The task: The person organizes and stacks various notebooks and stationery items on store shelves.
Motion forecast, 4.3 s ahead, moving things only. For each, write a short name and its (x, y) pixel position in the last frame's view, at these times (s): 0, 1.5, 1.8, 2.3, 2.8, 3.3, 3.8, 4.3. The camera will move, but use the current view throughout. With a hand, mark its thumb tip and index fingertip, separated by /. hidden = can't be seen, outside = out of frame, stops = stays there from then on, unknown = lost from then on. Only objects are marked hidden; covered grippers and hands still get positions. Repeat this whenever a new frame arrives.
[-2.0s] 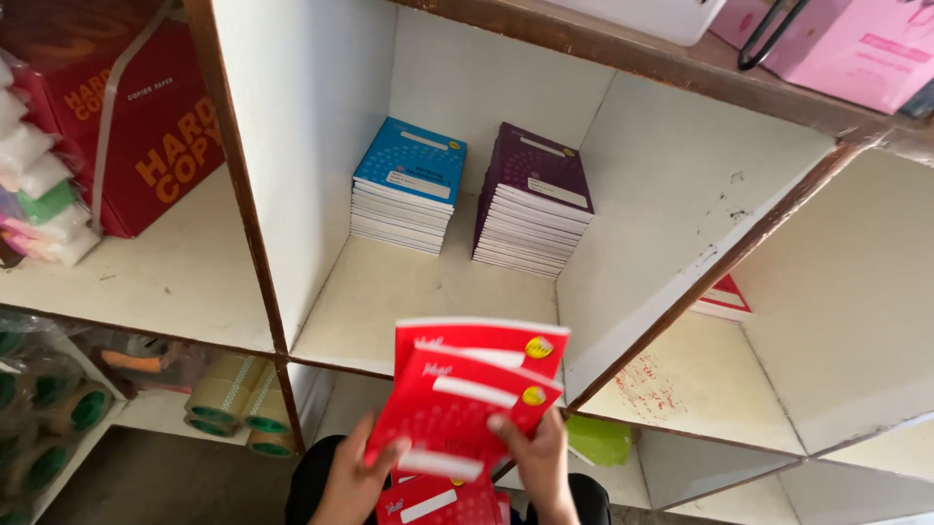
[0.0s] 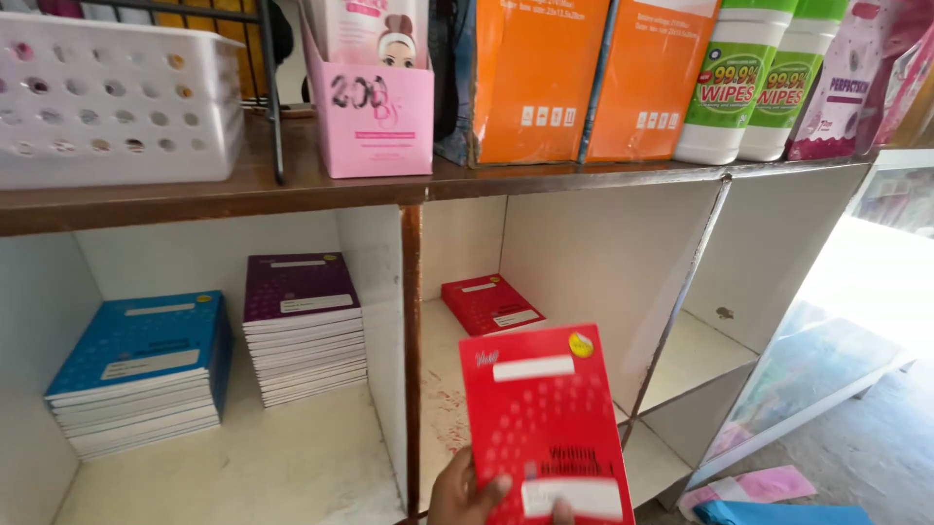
bunch of red writing notebooks: (543, 426) (487, 308) (488, 306) (479, 305) stops
left hand: (503, 479)/(498, 442) (495, 332)/(489, 317) (497, 330)/(489, 318) (540, 348)/(537, 327) outside outside outside outside

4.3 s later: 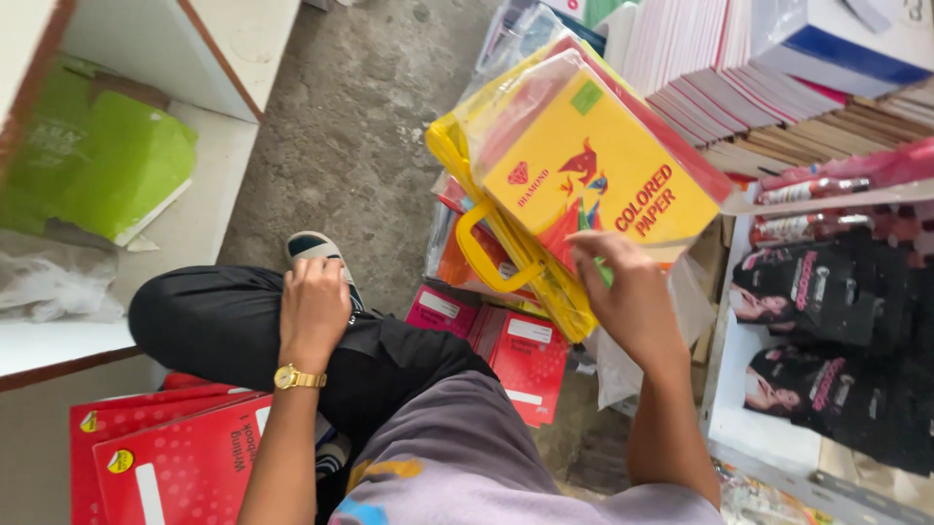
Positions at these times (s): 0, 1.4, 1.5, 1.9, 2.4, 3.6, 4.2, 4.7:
yellow colored paper packs with plastic envelopes: (581, 182) (594, 188) (588, 190) (586, 195) (572, 208) (554, 213) (546, 210) (520, 208)
left hand: (346, 275)/(339, 266) (432, 225)/(422, 213) (452, 208)/(440, 198) (489, 189)/(488, 177) (457, 224)/(456, 223) (454, 248)/(459, 234) (450, 244)/(454, 230) (404, 244)/(411, 230)
right hand: (572, 261)/(566, 248) (686, 216)/(668, 222) (687, 215)/(672, 225) (686, 203)/(678, 201) (686, 202)/(668, 202) (675, 215)/(652, 216) (660, 209)/(635, 216) (635, 207)/(617, 206)

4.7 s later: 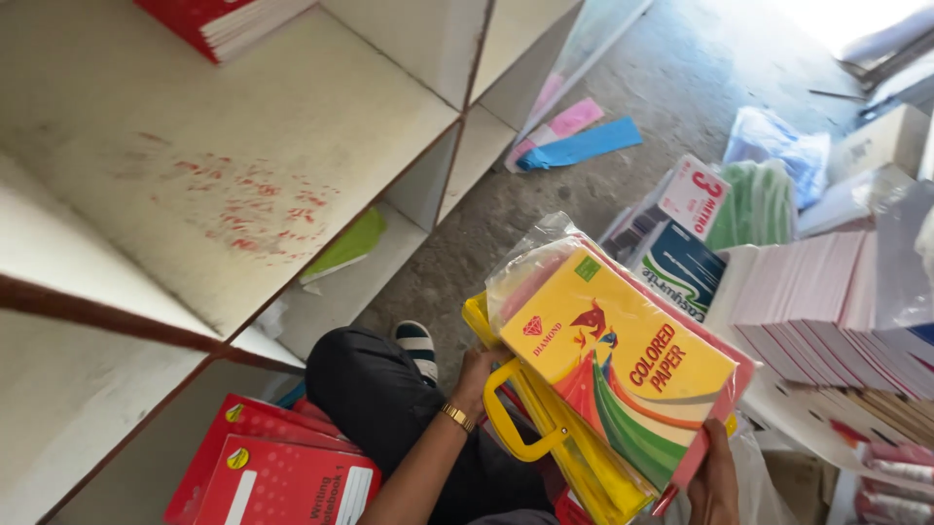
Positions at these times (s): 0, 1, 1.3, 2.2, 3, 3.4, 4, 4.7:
yellow colored paper packs with plastic envelopes: (606, 367) (392, 287) (361, 249) (329, 280) stops
lilac colored paper pack: hidden (609, 346) (609, 346) (653, 372) (463, 231) (393, 221) (388, 232) (379, 224)
left hand: (507, 347)/(516, 339) (270, 272)/(286, 262) (317, 252)/(300, 243) (439, 318)/(439, 316) (437, 328)/(432, 301) (384, 275)/(380, 265) (372, 280)/(355, 260) (394, 290)/(398, 288)
right hand: (713, 419)/(694, 410) (451, 282)/(432, 272) (377, 249)/(371, 253) (582, 355)/(619, 338) (461, 268)/(480, 235) (344, 213)/(350, 206) (380, 260)/(383, 274) (523, 333)/(528, 340)

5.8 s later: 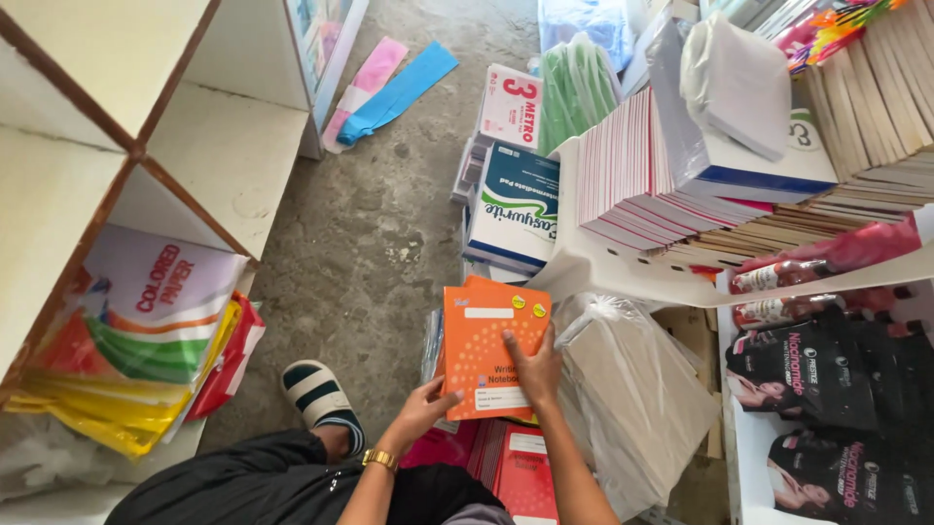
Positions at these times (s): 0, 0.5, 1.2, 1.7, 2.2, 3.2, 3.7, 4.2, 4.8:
bunch of orange writing notebooks: (496, 350) (473, 365) (303, 503) outside outside outside outside outside outside
left hand: (459, 394)/(457, 377) (443, 391)/(449, 380) (340, 513)/(310, 486) outside outside outside outside outside outside
right hand: (504, 334)/(541, 317) (488, 353)/(530, 330) (403, 394)/(394, 389) outside outside outside outside outside outside

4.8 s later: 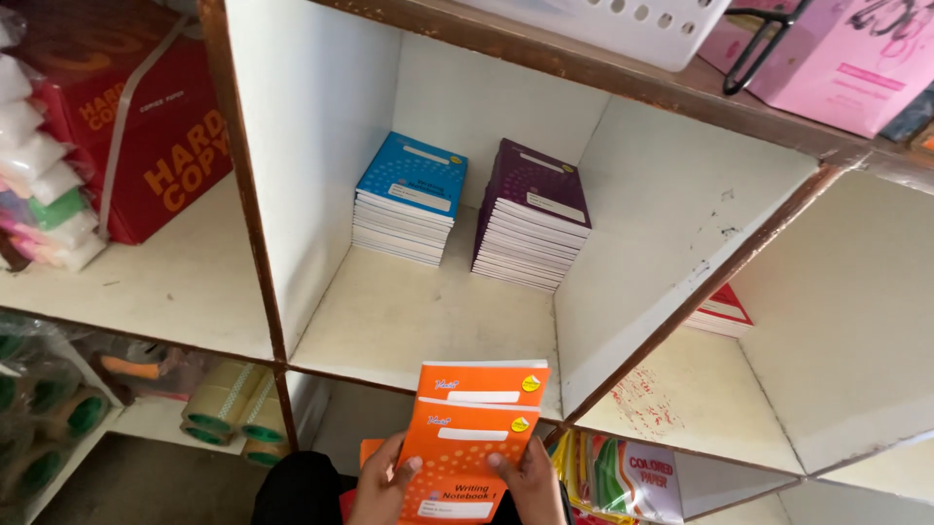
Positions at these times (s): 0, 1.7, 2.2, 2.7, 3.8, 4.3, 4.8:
bunch of orange writing notebooks: (470, 445) (675, 457) (615, 297) (593, 270) hidden hidden hidden
bunch of orange writing notebooks: (372, 454) (372, 454) hidden hidden outside outside outside
left hand: (419, 458)/(422, 433) (618, 478)/(610, 451) (627, 417)/(622, 378) (622, 413)/(614, 382) (358, 499)/(348, 480) (364, 502)/(359, 492) (276, 504)/(256, 502)
right hand: (487, 461)/(505, 441) (690, 523)/(679, 509) (636, 321)/(626, 325) (608, 287)/(601, 293) (458, 506)/(465, 480) (451, 510)/(452, 487) (450, 490)/(462, 461)

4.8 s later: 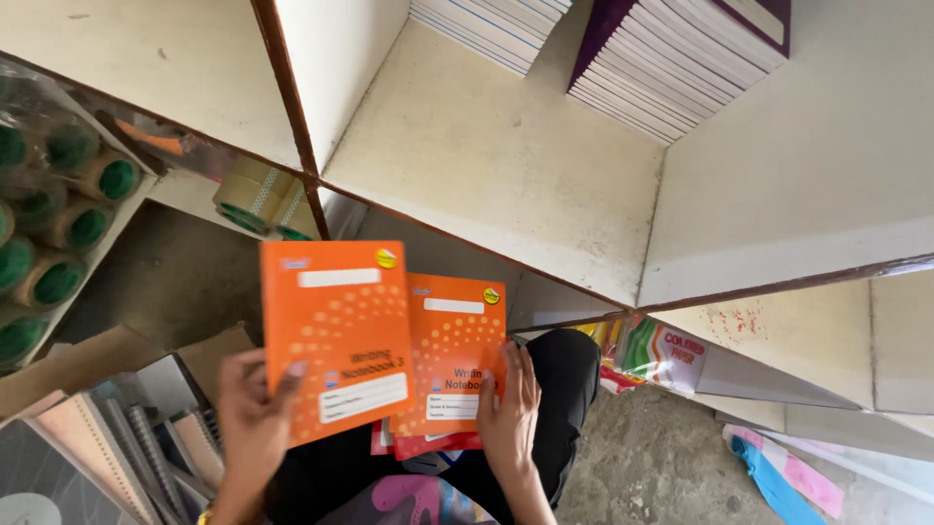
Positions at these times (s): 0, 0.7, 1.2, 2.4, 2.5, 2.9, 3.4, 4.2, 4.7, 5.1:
bunch of orange writing notebooks: (382, 347) (423, 362) (424, 381) (540, 183) (539, 182) (549, 198) (533, 193) (728, 273) (825, 313) (775, 140)
left hand: (298, 366)/(277, 358) (377, 376)/(361, 370) (372, 403)/(369, 378) (453, 168)/(442, 152) (454, 172)/(441, 157) (469, 191)/(461, 152) (468, 194)/(464, 160) unknown
right hand: (487, 375)/(505, 349) (514, 379)/(514, 365) (472, 381)/(487, 348) (613, 234)/(621, 209) (615, 237)/(611, 203) (583, 241)/(595, 207) (552, 239)/(575, 206) unknown

